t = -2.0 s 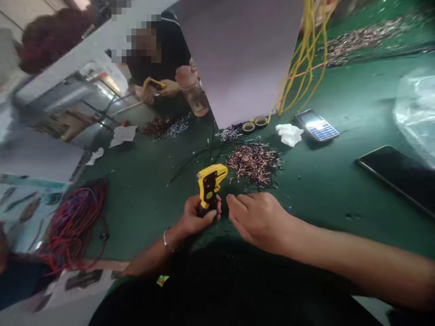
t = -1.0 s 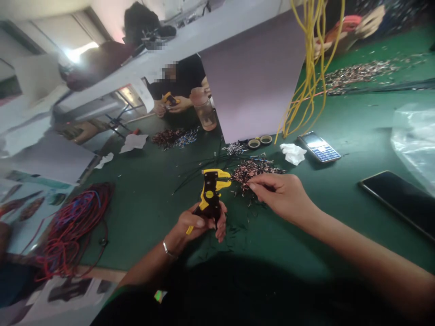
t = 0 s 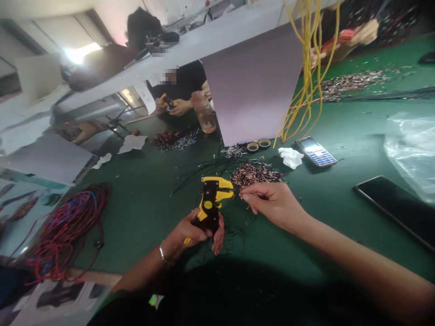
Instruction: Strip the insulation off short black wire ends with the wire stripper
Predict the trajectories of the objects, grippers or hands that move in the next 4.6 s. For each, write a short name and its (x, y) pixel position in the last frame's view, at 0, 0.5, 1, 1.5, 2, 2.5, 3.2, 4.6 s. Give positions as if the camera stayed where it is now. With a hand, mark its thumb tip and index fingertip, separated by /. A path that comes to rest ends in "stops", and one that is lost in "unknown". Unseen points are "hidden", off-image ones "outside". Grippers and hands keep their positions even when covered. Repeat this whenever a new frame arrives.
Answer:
yellow and black wire stripper: (209, 202) (210, 204) (208, 203) (207, 204) (199, 192) (201, 182) (210, 181) (235, 191)
short black wire: (237, 193) (237, 193) (237, 193) (236, 195) (238, 191) (230, 211) (233, 210) (241, 197)
left hand: (204, 240)/(222, 227) (209, 239)/(221, 229) (210, 239)/(216, 229) (212, 240)/(214, 232) (202, 230)/(211, 215) (219, 214)/(217, 193) (224, 211)/(219, 198) (226, 231)/(243, 215)
right hand: (246, 196)/(241, 202) (245, 196)/(240, 203) (243, 195)/(240, 201) (243, 196)/(240, 202) (244, 195)/(243, 201) (239, 212)/(238, 220) (240, 210)/(237, 217) (240, 196)/(239, 197)

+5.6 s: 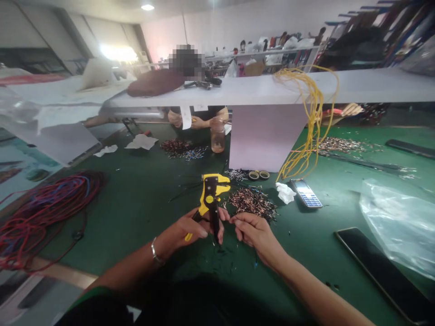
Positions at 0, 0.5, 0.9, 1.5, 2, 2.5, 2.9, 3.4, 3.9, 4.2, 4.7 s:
yellow and black wire stripper: (210, 198) (208, 196) (205, 194) (214, 205) (215, 204) (215, 203) (205, 193) (203, 192) (214, 205) (219, 212) (218, 210)
short black wire: (230, 220) (228, 222) (227, 222) (258, 211) hidden hidden hidden hidden hidden hidden hidden
short black wire: hidden hidden hidden hidden hidden (250, 217) (240, 224) (244, 222) (258, 208) (254, 209) (254, 211)
left hand: (204, 239)/(222, 220) (206, 235)/(222, 219) (205, 230)/(220, 216) (214, 241)/(227, 223) (215, 241)/(227, 220) (215, 238)/(226, 219) (207, 228)/(220, 211) (206, 228)/(219, 213) (214, 240)/(225, 225) (217, 247)/(230, 230) (216, 243)/(229, 228)
right hand: (233, 220)/(230, 225) (226, 223)/(226, 240) (230, 227)/(228, 236) (265, 214)/(258, 213) (260, 213)/(253, 219) (258, 221)/(248, 222) (247, 226)/(238, 232) (251, 222)/(244, 228) (265, 210)/(258, 214) (261, 212)/(252, 217) (261, 214)/(253, 219)

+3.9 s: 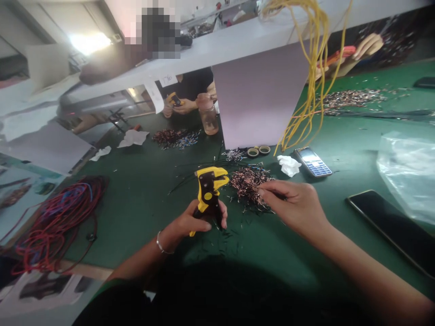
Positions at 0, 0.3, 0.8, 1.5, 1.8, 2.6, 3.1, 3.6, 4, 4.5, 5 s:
yellow and black wire stripper: (208, 194) (215, 200) (213, 197) (215, 198) (217, 199) (216, 199) (216, 198) (215, 194) (216, 198) stops
short black wire: (256, 189) (251, 191) (250, 193) (239, 206) (237, 209) (235, 210) (235, 208) (244, 189) stops
left hand: (211, 230)/(223, 212) (215, 235)/(229, 216) (214, 232)/(227, 214) (217, 235)/(230, 215) (219, 233)/(230, 212) (223, 225)/(224, 216) (225, 219)/(219, 217) (209, 226)/(224, 216) (206, 232)/(225, 222) (208, 231)/(224, 224) (213, 230)/(221, 224)
right hand: (262, 190)/(256, 195) (259, 193)/(250, 199) (258, 195)/(251, 202) (249, 206)/(243, 219) (246, 210)/(240, 224) (246, 211)/(242, 225) (245, 211)/(240, 222) (252, 191)/(247, 195) (253, 193)/(247, 199) stops

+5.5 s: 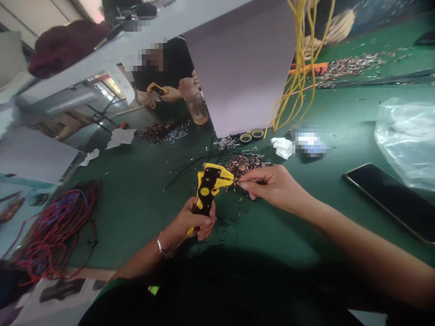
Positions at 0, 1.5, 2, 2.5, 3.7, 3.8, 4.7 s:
yellow and black wire stripper: (205, 191) (198, 180) (199, 180) (198, 180) (211, 184) (212, 184) (201, 179)
short black wire: (236, 183) (224, 203) (224, 201) (223, 203) (220, 222) (220, 223) (237, 187)
left hand: (211, 222)/(212, 217) (211, 211)/(212, 198) (213, 212)/(213, 199) (212, 206)/(212, 197) (213, 201)/(212, 196) (213, 202)/(212, 195) (203, 212)/(214, 196)
right hand: (242, 185)/(238, 189) (232, 203)/(230, 210) (232, 199)/(233, 207) (233, 202)/(233, 209) (228, 221)/(227, 235) (228, 221)/(227, 235) (245, 190)/(242, 191)

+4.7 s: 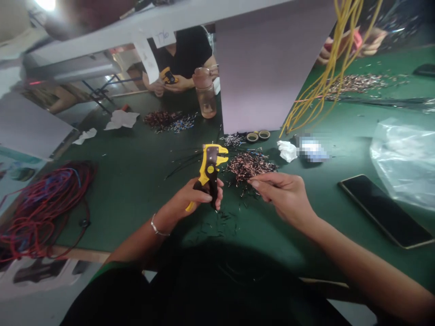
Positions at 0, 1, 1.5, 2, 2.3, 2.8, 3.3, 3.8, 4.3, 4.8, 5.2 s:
yellow and black wire stripper: (211, 169) (217, 180) (215, 181) (215, 183) (214, 183) (214, 183) (216, 186) (220, 189) (213, 178) (215, 175) (203, 165)
short black wire: (245, 181) (260, 176) (257, 180) (257, 180) (257, 179) (257, 180) (252, 182) (250, 186) (250, 185) (246, 190) (241, 197)
left hand: (211, 201)/(221, 187) (200, 212)/(226, 203) (197, 214)/(225, 208) (201, 218)/(225, 211) (203, 218)/(223, 211) (209, 218)/(222, 211) (216, 218)/(223, 213) (222, 223)/(225, 216) (213, 213)/(224, 204) (214, 209)/(228, 193) (204, 198)/(221, 179)
right hand: (253, 184)/(250, 185) (269, 179)/(267, 176) (267, 180)/(267, 178) (267, 180)/(267, 178) (268, 181)/(267, 178) (266, 181)/(266, 179) (263, 183)/(261, 185) (257, 187)/(254, 190) (257, 185)/(254, 186) (252, 190)/(248, 193) (245, 197)/(244, 202)

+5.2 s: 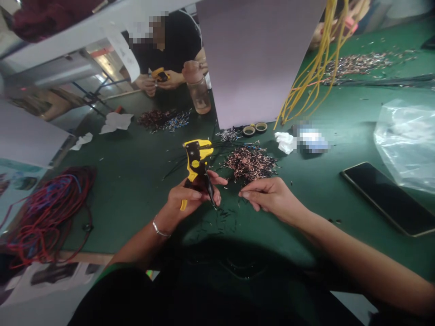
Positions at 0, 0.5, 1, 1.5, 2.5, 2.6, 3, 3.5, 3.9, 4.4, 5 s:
yellow and black wire stripper: (196, 164) (203, 169) (206, 171) (204, 170) (211, 175) (212, 178) (218, 184) (221, 188) (224, 190) (224, 191) (224, 184)
short black wire: (237, 194) (235, 199) (233, 203) (234, 203) hidden hidden hidden hidden hidden hidden hidden
short black wire: hidden hidden hidden hidden (242, 185) (242, 185) (238, 189) (236, 193) (234, 194) (235, 192) (236, 190)
left hand: (198, 198)/(215, 176) (212, 204)/(220, 184) (216, 203)/(219, 183) (204, 206)/(218, 189) (205, 211)/(227, 187) (208, 215)/(228, 190) (218, 221)/(232, 195) (224, 219)/(233, 203) (226, 217)/(229, 204) (229, 215)/(227, 207) (228, 209)/(224, 202)
right hand: (241, 194)/(240, 199) (238, 200)/(237, 206) (238, 204)/(237, 210) (239, 204)/(237, 209) (249, 185)/(243, 186) (250, 185)/(243, 187) (246, 190)/(239, 199) (244, 195)/(243, 209) (243, 196)/(244, 210) (243, 195)/(248, 208) (240, 192)/(234, 200)

